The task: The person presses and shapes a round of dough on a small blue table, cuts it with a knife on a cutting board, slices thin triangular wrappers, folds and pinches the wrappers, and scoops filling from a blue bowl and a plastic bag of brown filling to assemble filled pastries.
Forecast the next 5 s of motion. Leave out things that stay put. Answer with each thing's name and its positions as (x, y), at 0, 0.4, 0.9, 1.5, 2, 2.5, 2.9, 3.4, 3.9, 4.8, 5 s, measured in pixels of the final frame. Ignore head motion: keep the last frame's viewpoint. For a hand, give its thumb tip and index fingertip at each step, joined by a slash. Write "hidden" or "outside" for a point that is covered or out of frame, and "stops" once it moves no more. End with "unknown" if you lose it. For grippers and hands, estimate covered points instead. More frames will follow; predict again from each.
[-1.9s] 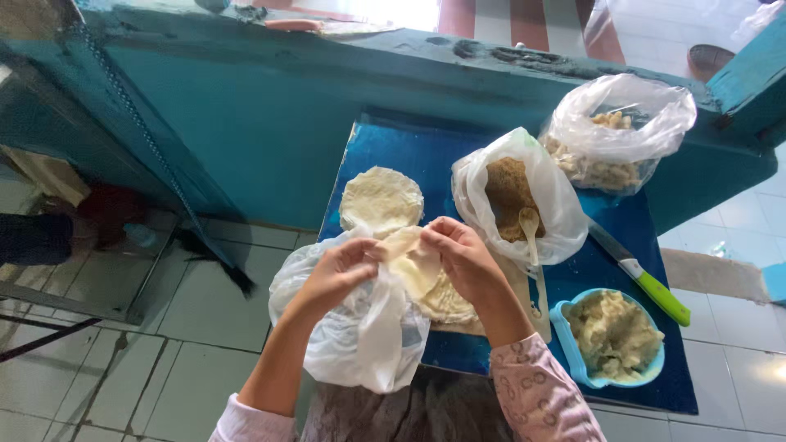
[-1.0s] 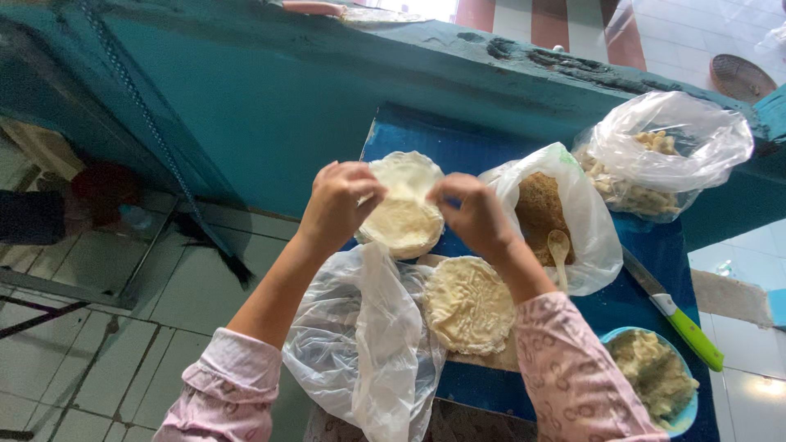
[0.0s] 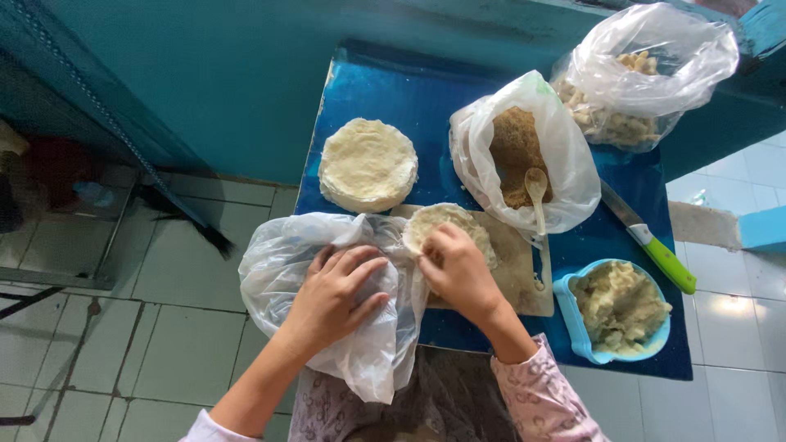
thin round dough wrapper: hidden hidden hidden hidden hidden (375, 258) (357, 199) (368, 158) stops
thin round dough wrapper: (445, 237) (467, 234) (394, 256) (410, 260) (411, 287) (484, 257) (459, 237) (449, 247) (449, 247) (449, 247) (462, 233)
left hand: (385, 297)/(383, 262) (379, 272)/(370, 244) (361, 276)/(384, 267) (380, 280)/(389, 275) (378, 287)/(385, 279) (315, 261)/(323, 246) (335, 170)/(336, 161) (340, 129)/(348, 125) (341, 125)/(342, 122) (331, 135)/(314, 104) (353, 213)/(346, 193)
right hand: (419, 258)/(429, 254) (489, 222)/(485, 221) (391, 287)/(394, 272) (394, 311)/(397, 298) (444, 280)/(441, 275) (543, 266)/(540, 256) (445, 226)/(453, 213) (393, 144)/(387, 142) (393, 134)/(393, 137) (414, 142)/(419, 140) (429, 252)/(444, 245)

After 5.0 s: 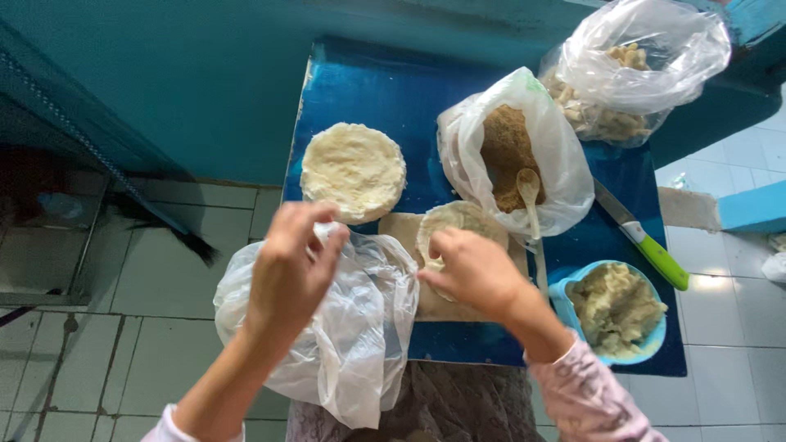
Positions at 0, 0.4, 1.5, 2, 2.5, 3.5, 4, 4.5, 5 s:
thin round dough wrapper: hidden hidden hidden (318, 287) (364, 285) (355, 166) stops
thin round dough wrapper: (457, 239) (432, 270) (383, 308) (443, 263) (447, 258) (447, 258) (447, 258) (431, 254) (444, 284)
left hand: (343, 232)/(334, 211) (422, 317)/(416, 280) (339, 320)/(367, 303) (243, 307)/(270, 282) (349, 272)/(361, 253) (325, 149)/(316, 129) (377, 176)/(342, 127) (383, 180)/(346, 117) (395, 283)/(409, 259)
right hand: (424, 262)/(439, 254) (446, 271)/(444, 269) (437, 304)/(438, 298) (503, 259)/(491, 246) (410, 277)/(413, 226) (385, 145)/(388, 140) (391, 139)/(386, 122) (427, 274)/(440, 265) (455, 273)/(451, 265)

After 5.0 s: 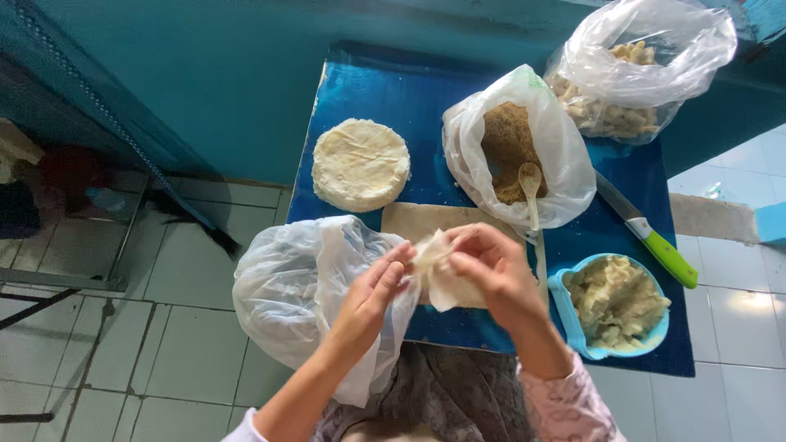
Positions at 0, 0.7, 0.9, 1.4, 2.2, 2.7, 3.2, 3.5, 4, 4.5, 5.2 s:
stack of round dough wrappers: (361, 165) (361, 165) (361, 165) (361, 165) (361, 165) (361, 165) (361, 165) (361, 165) (359, 166) (358, 164) (377, 149)
empty white plastic bag: (322, 298) (322, 298) (322, 298) (322, 298) (322, 298) (318, 305) (365, 42) (404, 60) (407, 71) stops
thin round dough wrapper: (442, 270) (407, 280) (382, 230) (364, 162) (360, 159) (360, 159) (360, 159) (360, 159) hidden hidden hidden
left hand: (394, 267)/(410, 246) (381, 276)/(398, 269) (349, 211)/(361, 212) (337, 142)/(341, 141) (321, 161)/(299, 136) (291, 295)/(267, 272) (241, 231)/(235, 211) (348, 145)/(310, 121) (364, 159)/(326, 135) (367, 155)/(339, 139) (374, 142)/(369, 111)
right hand: (452, 259)/(449, 252) (434, 255)/(430, 252) (410, 190)/(409, 196) (388, 140)/(387, 143) (402, 141)/(408, 133) (351, 341)/(333, 319) (426, 87)/(427, 81) (404, 89)/(424, 47) (387, 160)/(399, 132) (372, 159)/(403, 121) (389, 152)/(396, 117)

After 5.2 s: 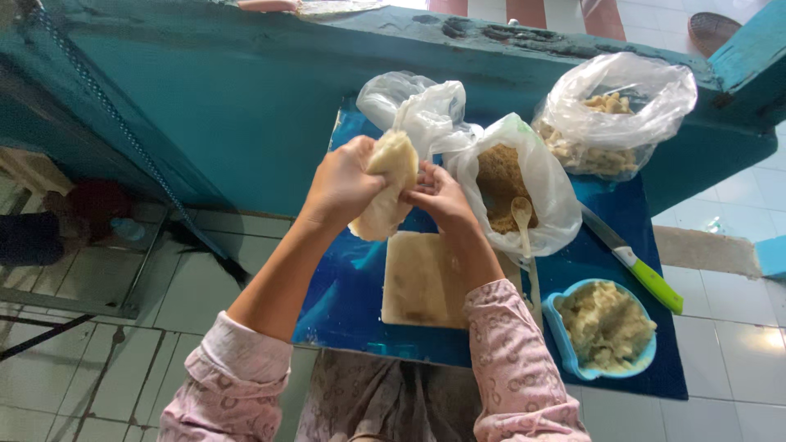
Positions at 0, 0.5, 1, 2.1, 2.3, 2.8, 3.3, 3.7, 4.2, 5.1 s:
stack of round dough wrappers: (386, 184) (418, 271) (417, 282) (424, 286) stops
green-handled knife: (628, 258) (628, 258) (628, 258) (539, 321) (437, 292) (430, 300) (428, 302) (423, 307) (429, 304) (426, 268)
left hand: (383, 178)/(379, 152) (407, 248)/(403, 236) (394, 261)/(365, 226) (368, 263)/(360, 232) (345, 259)/(344, 230) (334, 260)/(333, 231) (332, 264)/(331, 236) (330, 265)/(328, 239) (415, 268)/(408, 231) (417, 271)/(410, 235)
right hand: (396, 187)/(403, 156) (451, 262)/(445, 236) (481, 259)/(489, 242) (544, 347)/(561, 303) (441, 351)/(446, 303) (431, 349)/(437, 303) (426, 356)/(436, 308) (424, 364)/(432, 310) (427, 353)/(436, 305) (426, 305)/(428, 272)

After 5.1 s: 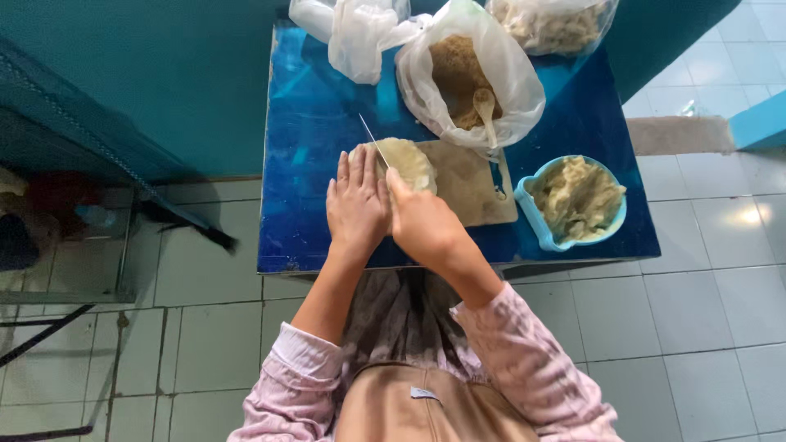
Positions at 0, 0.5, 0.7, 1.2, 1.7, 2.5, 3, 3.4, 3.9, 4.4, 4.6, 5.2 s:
green-handled knife: (392, 173) (390, 167) (402, 188) (407, 199) (403, 190) (408, 205) (408, 211) (393, 182) (398, 198) (411, 225) (401, 204) (409, 221)
left hand: (383, 178)/(370, 143) (386, 174)/(369, 142) (386, 171)/(367, 136) (387, 172)/(368, 136) (386, 171)/(368, 136) (385, 177)/(368, 143) (390, 202)/(379, 167) (388, 202)/(377, 167) (389, 195)/(375, 162) stops
right hand: (396, 207)/(394, 177) (389, 195)/(387, 165) (410, 224)/(406, 188) (418, 238)/(414, 199) (411, 224)/(403, 186) (416, 247)/(413, 206) (413, 252)/(412, 208) (396, 213)/(393, 176) (408, 241)/(404, 196) (416, 264)/(412, 217) (407, 249)/(405, 203) (419, 266)/(414, 221)

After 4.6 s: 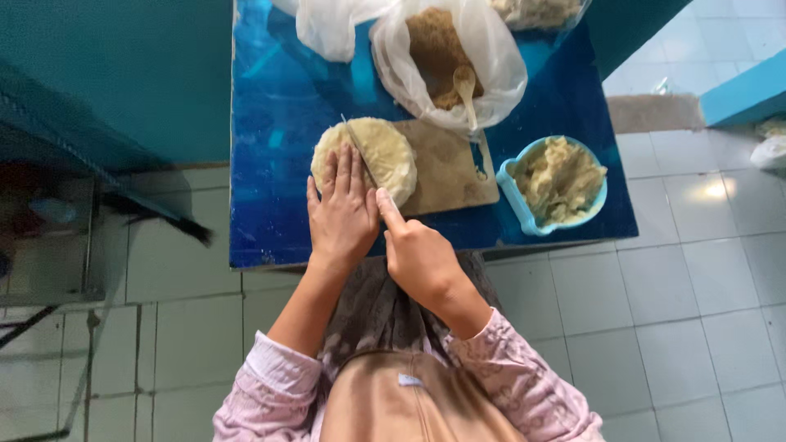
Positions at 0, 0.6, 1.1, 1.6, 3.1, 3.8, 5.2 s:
green-handled knife: (382, 194) (391, 212) (402, 233) (390, 207) (391, 208) (388, 195) (426, 257)
right hand: (390, 240)/(386, 193) (402, 258)/(396, 211) (408, 277)/(405, 229) (401, 259)/(397, 213) (403, 259)/(398, 212) (402, 242)/(395, 198) (441, 311)/(433, 258)

